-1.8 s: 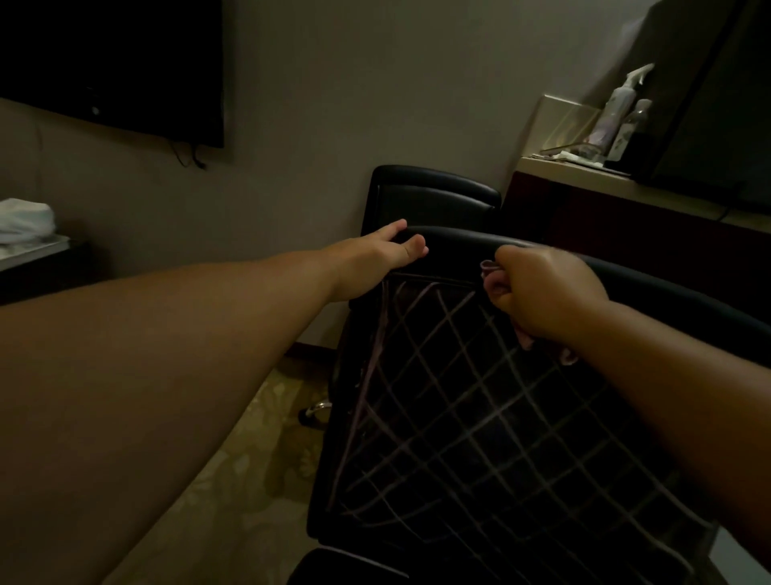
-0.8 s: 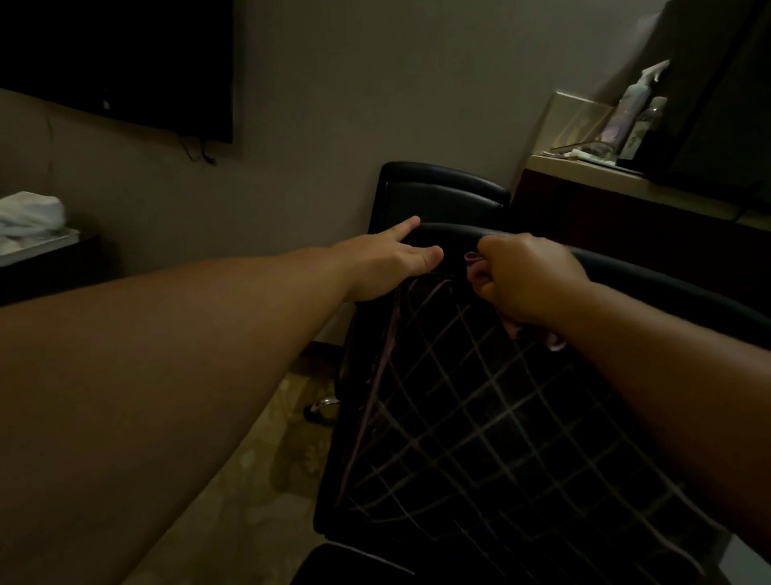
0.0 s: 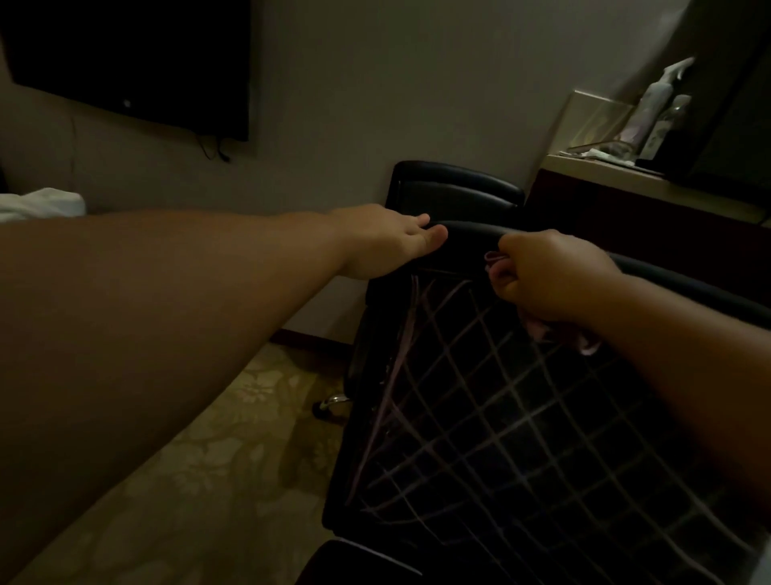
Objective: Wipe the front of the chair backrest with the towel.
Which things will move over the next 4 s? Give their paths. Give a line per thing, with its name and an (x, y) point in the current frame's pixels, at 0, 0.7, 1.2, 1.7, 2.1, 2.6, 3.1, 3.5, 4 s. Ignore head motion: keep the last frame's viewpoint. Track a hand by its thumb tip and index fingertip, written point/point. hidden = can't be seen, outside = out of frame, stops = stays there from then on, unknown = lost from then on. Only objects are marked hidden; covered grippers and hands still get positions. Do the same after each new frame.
pink towel: (502, 276) (458, 267) (459, 267) (476, 270) (453, 265) (440, 266) (416, 262) (558, 307) outside
left hand: (443, 231)/(434, 228) (438, 212)/(435, 239) (437, 215)/(435, 238) (412, 244)/(416, 240) (389, 226)/(413, 244) (388, 224)/(414, 242) (379, 237)/(401, 248) (469, 278)/(454, 255) outside/(730, 436)
right hand: (493, 278)/(505, 272) (454, 271)/(463, 266) (453, 271)/(463, 266) (470, 273)/(484, 270) (446, 271)/(458, 267) (436, 265)/(448, 264) (410, 263)/(424, 258) (538, 296)/(559, 303) outside

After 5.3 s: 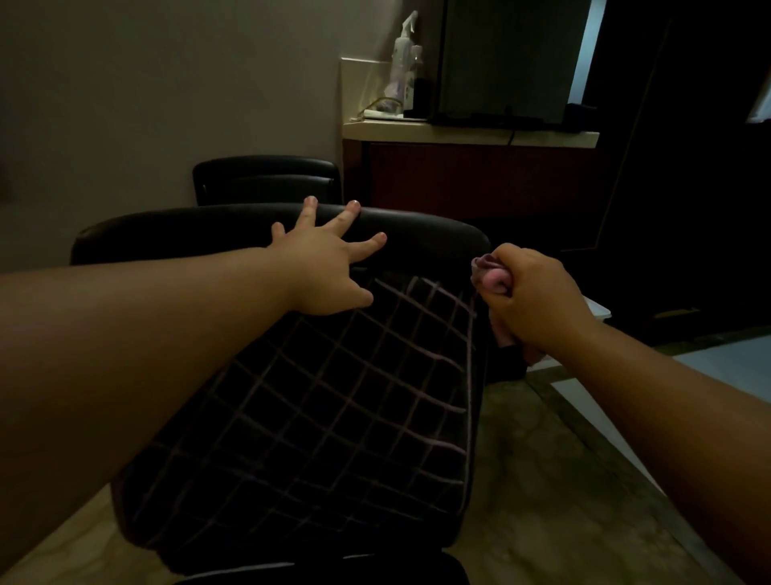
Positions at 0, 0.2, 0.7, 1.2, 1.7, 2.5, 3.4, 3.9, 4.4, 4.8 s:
pink towel: (496, 286) (487, 283) (484, 291) (473, 282) (458, 274) (452, 305) (438, 283) (437, 289) (428, 292) (419, 275)
left hand: (374, 290)/(386, 230) (371, 293)/(386, 230) (372, 295)/(388, 230) (370, 295)/(387, 232) (365, 296)/(386, 237) (327, 299)/(358, 249) (311, 298)/(316, 258) stops
right hand: (477, 281)/(488, 278) (469, 277)/(482, 279) (472, 290)/(482, 292) (461, 279)/(472, 284) (453, 271)/(460, 272) (450, 303)/(458, 305) (430, 284)/(441, 280) (432, 291)/(439, 287) (424, 288)/(430, 291) (413, 268)/(419, 268)

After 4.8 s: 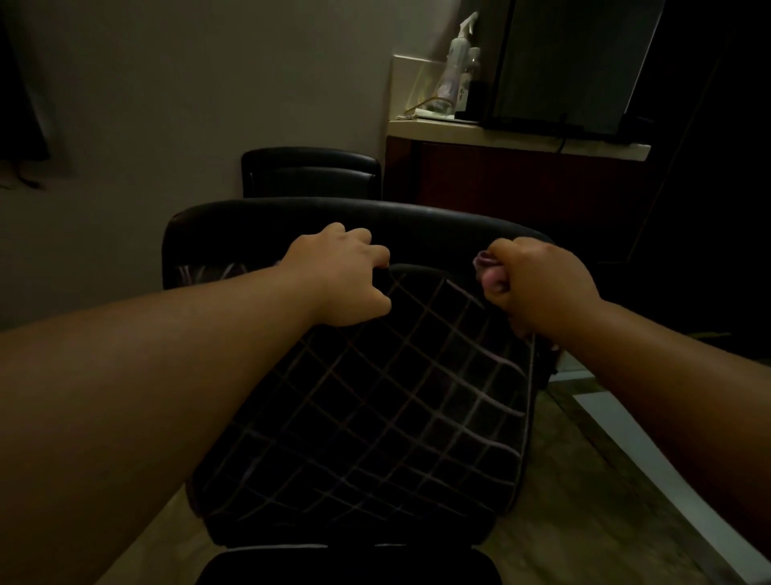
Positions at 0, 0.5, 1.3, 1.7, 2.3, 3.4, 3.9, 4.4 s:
pink towel: (493, 280) (497, 292) (488, 287) (486, 285) (468, 304) (451, 263) (439, 274) (430, 263)
left hand: (390, 293)/(392, 253) (387, 295)/(391, 253) (388, 295)/(392, 251) (387, 293)/(392, 252) (386, 295)/(392, 250) (349, 284)/(367, 237) (365, 245)/(336, 274) (351, 229)/(325, 242)
right hand: (488, 273)/(493, 273) (491, 289)/(497, 291) (482, 282)/(493, 284) (477, 284)/(487, 281) (464, 303)/(470, 295) (443, 261)/(453, 258) (431, 272)/(442, 271) (425, 263)/(437, 262)

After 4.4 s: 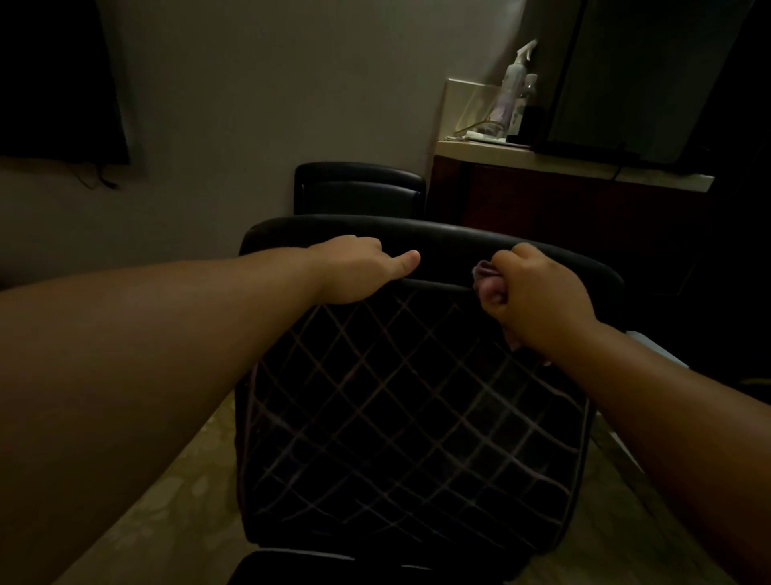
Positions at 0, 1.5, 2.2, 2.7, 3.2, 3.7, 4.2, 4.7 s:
pink towel: (490, 288) (452, 277) (434, 313) (421, 307) (406, 304) (392, 296) (386, 298) (372, 295)
left hand: (418, 251)/(386, 260) (409, 241)/(390, 267) (362, 254)/(369, 244) (360, 259)/(368, 244) (363, 252)/(366, 242) (365, 237)/(364, 232) (369, 231)/(360, 230) (328, 224)/(323, 220)
right hand: (484, 288)/(498, 288) (440, 275)/(437, 260) (434, 313)/(425, 295) (414, 300)/(411, 290) (400, 306)/(397, 291) (382, 297)/(383, 289) (379, 302)/(379, 288) (371, 296)/(364, 285)

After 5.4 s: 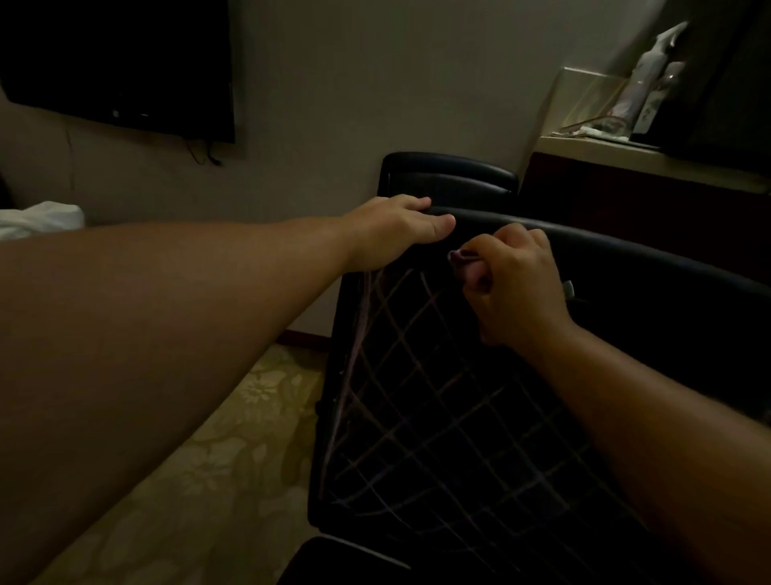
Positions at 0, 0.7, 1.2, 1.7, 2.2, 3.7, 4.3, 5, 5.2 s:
pink towel: (472, 273) (452, 305) (437, 301) (411, 296) (388, 292) outside outside outside outside
left hand: (457, 221)/(434, 207) (458, 219)/(440, 208) (460, 205)/(443, 206) (439, 198)/(436, 214) (447, 198)/(446, 221) (674, 399)/(695, 333) (674, 406)/(685, 338) (763, 431)/outside (746, 432)/outside
right hand: (469, 267)/(466, 254) (443, 304)/(435, 294) (432, 302)/(418, 290) (409, 300)/(398, 289) (385, 289)/(376, 276) outside outside/(763, 432) outside outside

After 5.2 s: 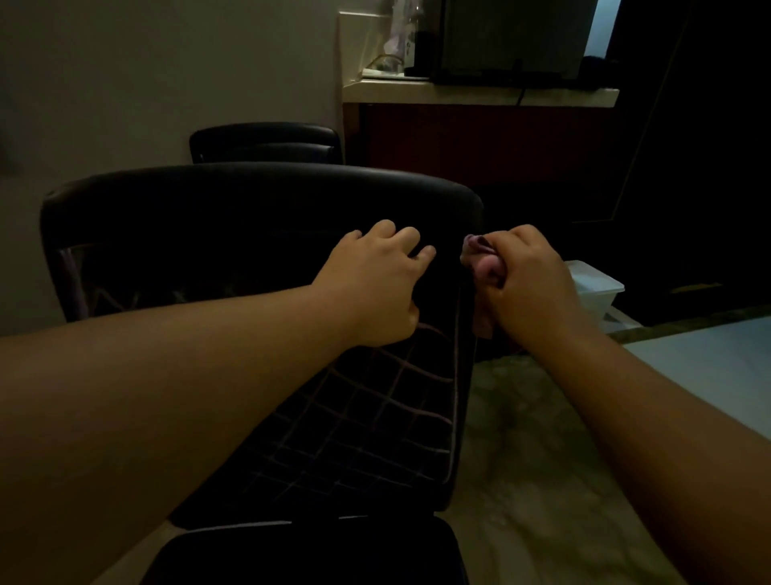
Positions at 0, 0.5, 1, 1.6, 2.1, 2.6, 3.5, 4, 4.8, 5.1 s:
pink towel: (485, 270) (475, 287) (473, 292) (469, 293) (473, 318) (479, 337) (471, 344) (474, 340) (468, 362) (468, 381)
left hand: (426, 298)/(437, 229) (430, 304)/(440, 234) (427, 311)/(438, 241) (428, 313)/(439, 243) (427, 313)/(440, 244) (428, 313)/(440, 248) (427, 319)/(443, 256) (423, 322)/(441, 258) stops
right hand: (477, 259)/(478, 243) (467, 271)/(469, 262) (465, 281)/(474, 277) (461, 278)/(469, 283) (464, 299)/(470, 304) (468, 322)/(473, 329) (465, 327)/(472, 326) (470, 324)/(474, 325) (461, 343)/(468, 343) (463, 362)/(467, 365)

